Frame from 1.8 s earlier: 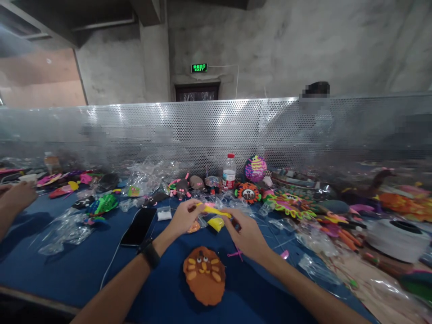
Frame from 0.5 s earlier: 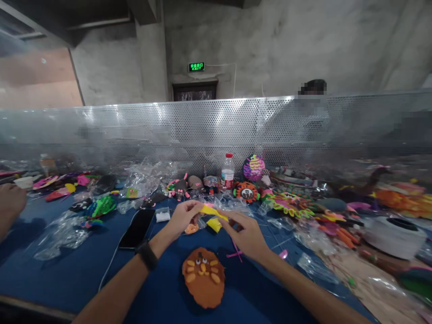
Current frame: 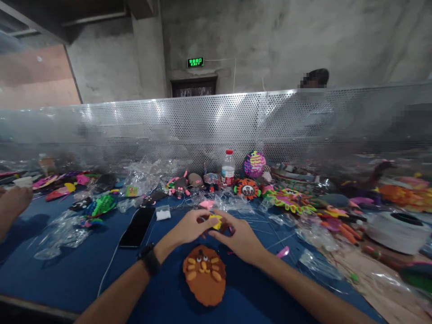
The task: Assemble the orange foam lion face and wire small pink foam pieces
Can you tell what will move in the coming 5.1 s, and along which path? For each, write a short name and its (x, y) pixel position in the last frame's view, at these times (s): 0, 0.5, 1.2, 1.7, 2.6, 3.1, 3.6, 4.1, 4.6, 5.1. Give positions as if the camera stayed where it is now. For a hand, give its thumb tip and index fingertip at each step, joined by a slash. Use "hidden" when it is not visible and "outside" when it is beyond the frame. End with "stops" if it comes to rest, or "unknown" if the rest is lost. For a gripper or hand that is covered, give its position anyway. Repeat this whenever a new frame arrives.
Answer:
yellow foam clay piece: (215, 218) (209, 214) (215, 219) (210, 212) (217, 218) (212, 213) (217, 220) (218, 220) (216, 219) (236, 209)
left hand: (218, 218)/(217, 223) (210, 210)/(208, 214) (221, 218)/(220, 220) (213, 210)/(212, 214) (218, 216)/(218, 219) (209, 204)/(206, 208) (220, 217)/(217, 218) (220, 218)/(219, 223) (221, 220)/(219, 225) (182, 185)/(180, 188)
right hand: (211, 231)/(208, 213) (218, 217)/(213, 219) (215, 229)/(209, 213) (219, 217)/(214, 219) (215, 222)/(212, 216) (219, 219)/(213, 218) (213, 229)/(210, 214) (215, 224)/(210, 220) (217, 222)/(210, 217) (237, 199)/(237, 212)

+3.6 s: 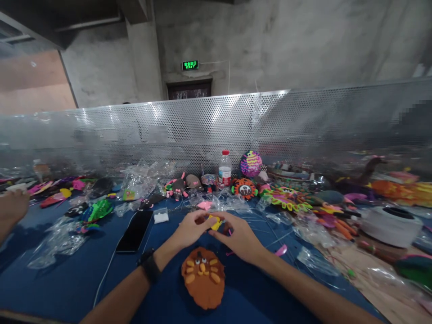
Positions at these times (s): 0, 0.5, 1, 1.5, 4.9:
yellow foam clay piece: (215, 221) (216, 221) (214, 220) (233, 209) hidden
yellow foam clay piece: hidden hidden hidden (169, 195) (178, 249)
left hand: (217, 218)/(216, 219) (218, 219)/(217, 224) (219, 221)/(217, 227) (179, 187)/(177, 190) (195, 185)/(211, 184)
right hand: (211, 231)/(208, 216) (213, 226)/(209, 222) (215, 223)/(208, 218) (234, 200)/(235, 213) (189, 183)/(185, 176)

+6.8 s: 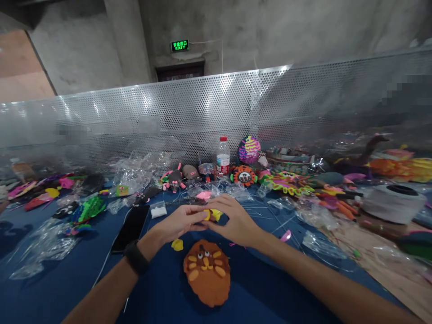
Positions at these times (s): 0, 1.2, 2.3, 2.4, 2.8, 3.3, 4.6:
yellow foam clay piece: (208, 215) (213, 230) (212, 237) (212, 237) (212, 240) (213, 237) (216, 239)
left hand: (210, 213)/(215, 213) (215, 228)/(214, 229) (217, 236)/(202, 241) (217, 236)/(200, 241) (215, 239)/(205, 243) (215, 235)/(204, 239) unknown
right hand: (206, 221)/(201, 212) (211, 221)/(208, 223) (208, 221)/(222, 236) (208, 221)/(221, 236) (209, 225)/(219, 240) (211, 218)/(214, 223) (206, 222)/(214, 235)

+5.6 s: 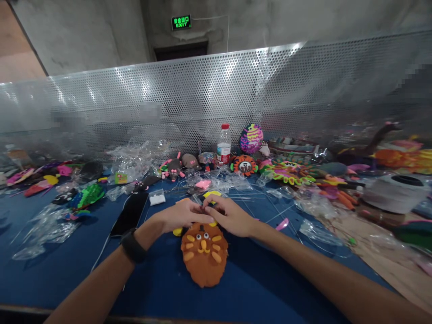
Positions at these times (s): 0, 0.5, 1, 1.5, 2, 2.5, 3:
yellow foam clay piece: (178, 231) (178, 231) (178, 231) (178, 231) (174, 234) (200, 202) (208, 206)
left hand: (214, 222)/(211, 223) (202, 227)/(200, 229) (198, 227)/(191, 233) (192, 227)/(192, 236) (183, 238)/(187, 232) (203, 198)/(205, 196) (211, 205)/(216, 205)
right hand: (205, 209)/(204, 212) (204, 195)/(203, 184) (192, 204)/(203, 186) (190, 202)/(202, 186) (205, 193)/(205, 197) (201, 213)/(196, 195) (203, 213)/(201, 204)

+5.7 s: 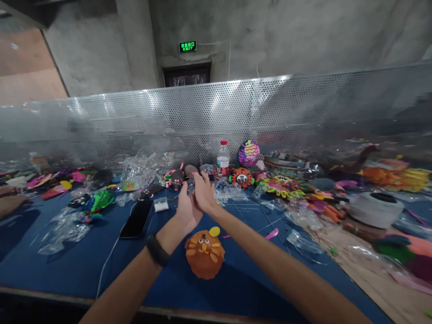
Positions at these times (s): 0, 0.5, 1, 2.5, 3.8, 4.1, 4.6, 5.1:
yellow foam clay piece: hidden (198, 206) (201, 208) (194, 228) stops
left hand: (197, 181)/(211, 178) (203, 198)/(205, 195) (204, 210)/(210, 208) (199, 226)/(197, 228) (205, 197)/(205, 191) (210, 199)/(206, 189) (208, 187)/(199, 181) (204, 193)/(203, 192)
right hand: (190, 178)/(184, 177) (200, 215)/(195, 192) (202, 218)/(197, 203) (216, 221)/(204, 225) (220, 221)/(208, 227) (218, 219)/(210, 226) (218, 220)/(211, 228) (221, 225)/(210, 227)

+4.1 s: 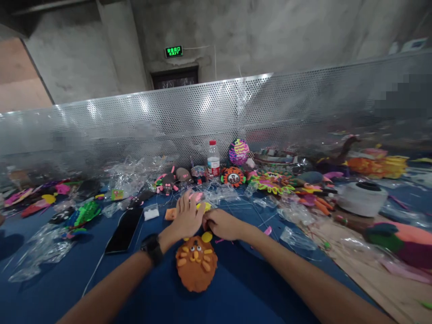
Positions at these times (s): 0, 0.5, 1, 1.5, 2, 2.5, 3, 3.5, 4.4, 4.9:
orange foam lion face: (196, 264) (196, 264) (196, 264) (196, 264) (191, 278) (189, 285) stops
yellow foam clay piece: (207, 237) (207, 237) (207, 237) (208, 240) (205, 245) (204, 248) (202, 249) (201, 247) stops
yellow foam clay piece: (185, 237) (185, 237) (185, 237) (187, 241) (180, 246) (172, 251) stops
left hand: (201, 204)/(198, 193) (199, 192)/(190, 186) (195, 198)/(194, 197) (198, 226)/(199, 234) (200, 246)/(199, 236) (200, 256)/(204, 238) (198, 258)/(204, 239) (198, 255)/(201, 238) (198, 250)/(202, 235) (197, 251)/(204, 236)
right hand: (211, 225)/(203, 233) (211, 225)/(205, 234) (215, 231)/(203, 234) (216, 251)/(204, 240) (212, 254)/(198, 244) (213, 262)/(196, 249) (208, 263)/(194, 252) (202, 258)/(193, 251) (201, 254)/(193, 248) (205, 255)/(191, 245)

